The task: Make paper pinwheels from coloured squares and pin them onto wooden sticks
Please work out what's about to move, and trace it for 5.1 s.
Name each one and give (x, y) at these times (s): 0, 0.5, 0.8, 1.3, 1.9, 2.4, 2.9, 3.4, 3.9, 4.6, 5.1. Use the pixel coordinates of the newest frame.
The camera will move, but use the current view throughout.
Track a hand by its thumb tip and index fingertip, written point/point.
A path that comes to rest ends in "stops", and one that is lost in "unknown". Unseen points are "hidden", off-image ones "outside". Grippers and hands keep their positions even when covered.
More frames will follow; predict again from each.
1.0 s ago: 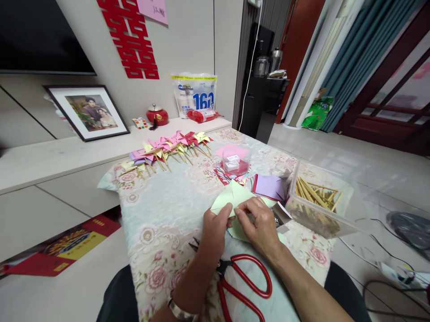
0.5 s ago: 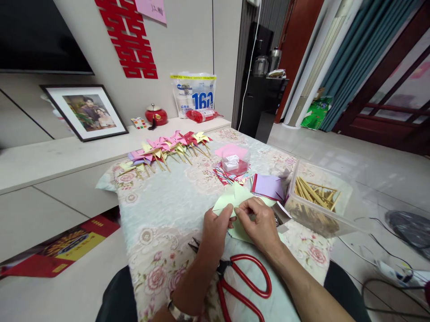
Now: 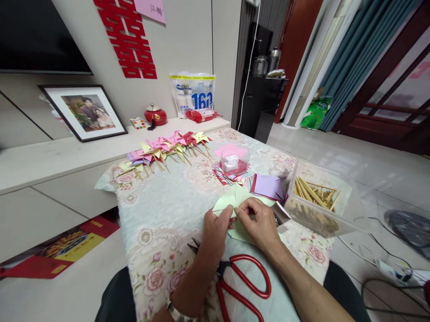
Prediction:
light green paper square: (234, 201) (233, 200) (234, 200) (234, 199) (239, 213) (238, 212) (239, 207) (238, 207) (230, 204) stops
left hand: (233, 207)/(234, 211) (235, 209)/(232, 216) (236, 212)/(232, 217) (236, 210)/(233, 215) (236, 219)/(234, 223) (235, 220)/(234, 224) (243, 217)/(244, 208) (240, 211)/(241, 202) (233, 206)/(231, 201) (235, 209)/(234, 204) (237, 210)/(236, 206)
right hand: (239, 208)/(241, 216) (239, 209)/(241, 216) (238, 209)/(241, 215) (240, 208)/(242, 215) (243, 215)/(241, 185) (242, 219)/(240, 188) (242, 210)/(247, 180) (242, 206)/(248, 182) (243, 213)/(237, 214) (238, 221)/(234, 222) (241, 215)/(242, 221)

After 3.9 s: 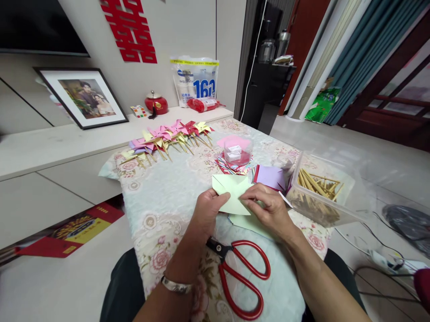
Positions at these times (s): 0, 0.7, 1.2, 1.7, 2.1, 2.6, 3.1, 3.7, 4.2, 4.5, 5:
light green paper square: (233, 192) (234, 193) (236, 194) (237, 195) (238, 195) (239, 195) (239, 196) (246, 211) (243, 215) (244, 216) (245, 204)
left hand: (236, 194)/(234, 189) (238, 197)/(236, 193) (239, 198)/(239, 194) (241, 201)/(240, 194) (241, 201)/(239, 196) (240, 202)/(240, 197) (240, 203)/(241, 198) (244, 216)/(246, 212) (243, 226)/(246, 222) (241, 226)/(245, 222) (238, 197)/(240, 205)
right hand: (246, 201)/(240, 202) (240, 208)/(237, 209) (243, 203)/(244, 209) (246, 203)/(246, 210) (245, 203)/(246, 209) (245, 204)/(247, 210) (246, 204)/(246, 210) (256, 196)/(253, 173) (248, 221)/(236, 187) (249, 221)/(234, 188) (249, 205)/(248, 174)

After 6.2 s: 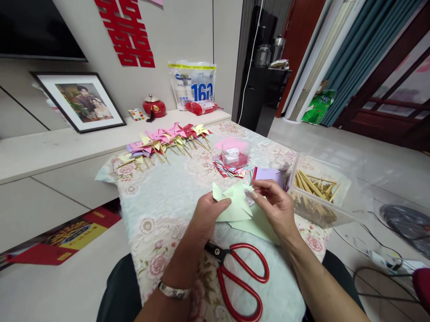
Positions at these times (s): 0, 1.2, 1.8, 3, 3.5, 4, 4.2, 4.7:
light green paper square: (234, 202) (232, 202) (234, 204) (235, 204) (241, 214) (240, 219) (240, 219) (241, 214)
left hand: (235, 200)/(235, 193) (235, 204)/(235, 198) (237, 206)/(237, 201) (238, 208)/(238, 203) (241, 219)/(243, 215) (238, 225)/(241, 223) (237, 226)/(242, 222) (238, 204)/(238, 209)
right hand: (254, 192)/(253, 183) (240, 210)/(241, 216) (243, 208)/(243, 214) (243, 210)/(243, 215) (253, 203)/(250, 177) (247, 222)/(232, 192) (248, 223)/(232, 192) (246, 216)/(239, 184)

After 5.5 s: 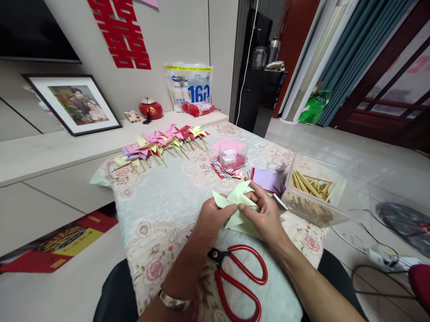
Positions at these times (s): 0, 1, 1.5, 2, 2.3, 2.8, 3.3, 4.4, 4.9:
light green paper square: (237, 200) (229, 204) (229, 204) (230, 205) (230, 206) (230, 207) (232, 207) (230, 203) (234, 204)
left hand: (239, 206)/(239, 202) (230, 203)/(226, 201) (231, 207)/(229, 205) (231, 207)/(228, 207) (231, 209)/(228, 208) (232, 209)/(228, 209) (231, 210)/(229, 209) (231, 208)/(229, 207) (232, 204)/(227, 203)
right hand: (239, 203)/(244, 179) (245, 211)/(234, 213) (239, 216)/(236, 218) (238, 207)/(236, 212) (238, 207)/(236, 213) (240, 209)/(240, 215) (241, 210)/(240, 215) (243, 202)/(242, 203) (253, 193)/(251, 196)

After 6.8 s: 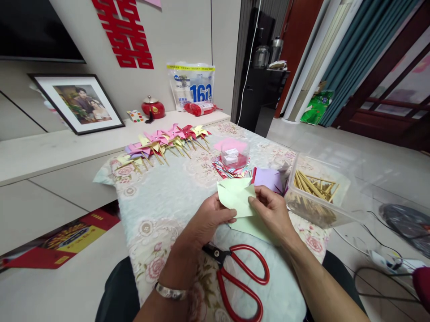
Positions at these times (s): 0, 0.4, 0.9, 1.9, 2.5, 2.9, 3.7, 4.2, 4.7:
left hand: (240, 210)/(238, 194) (237, 202)/(239, 197) (228, 194)/(218, 191) (234, 199)/(237, 191) (235, 201)/(237, 195) (232, 200)/(232, 196) (236, 206)/(234, 204) (236, 207)/(235, 209) (237, 209)/(238, 208)
right hand: (250, 198)/(248, 196) (249, 200)/(244, 198) (253, 194)/(252, 184) (252, 194)/(254, 175) (244, 199)/(247, 181) (247, 206)/(236, 207) (238, 210)/(239, 216) (241, 207)/(243, 214) (243, 208)/(246, 215)

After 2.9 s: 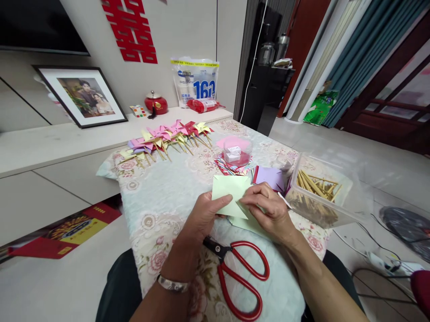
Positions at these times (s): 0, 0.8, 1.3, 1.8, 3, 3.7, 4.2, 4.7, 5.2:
light green paper square: (232, 194) (233, 194) (235, 195) (237, 198) (237, 198) (241, 210) (242, 215) (245, 200) (242, 196)
left hand: (234, 196)/(234, 193) (238, 203)/(236, 200) (239, 204)/(237, 205) (239, 205)/(240, 204) (240, 206)/(241, 206) (241, 221)/(242, 221) (239, 224)/(238, 225) (237, 194)/(241, 198) (248, 202)/(245, 194)
right hand: (249, 203)/(239, 203) (240, 207)/(241, 213) (243, 204)/(245, 211) (245, 205)/(248, 211) (245, 205)/(247, 213) (246, 218)/(240, 187) (249, 220)/(236, 188) (248, 200)/(251, 175) (245, 199)/(248, 178)

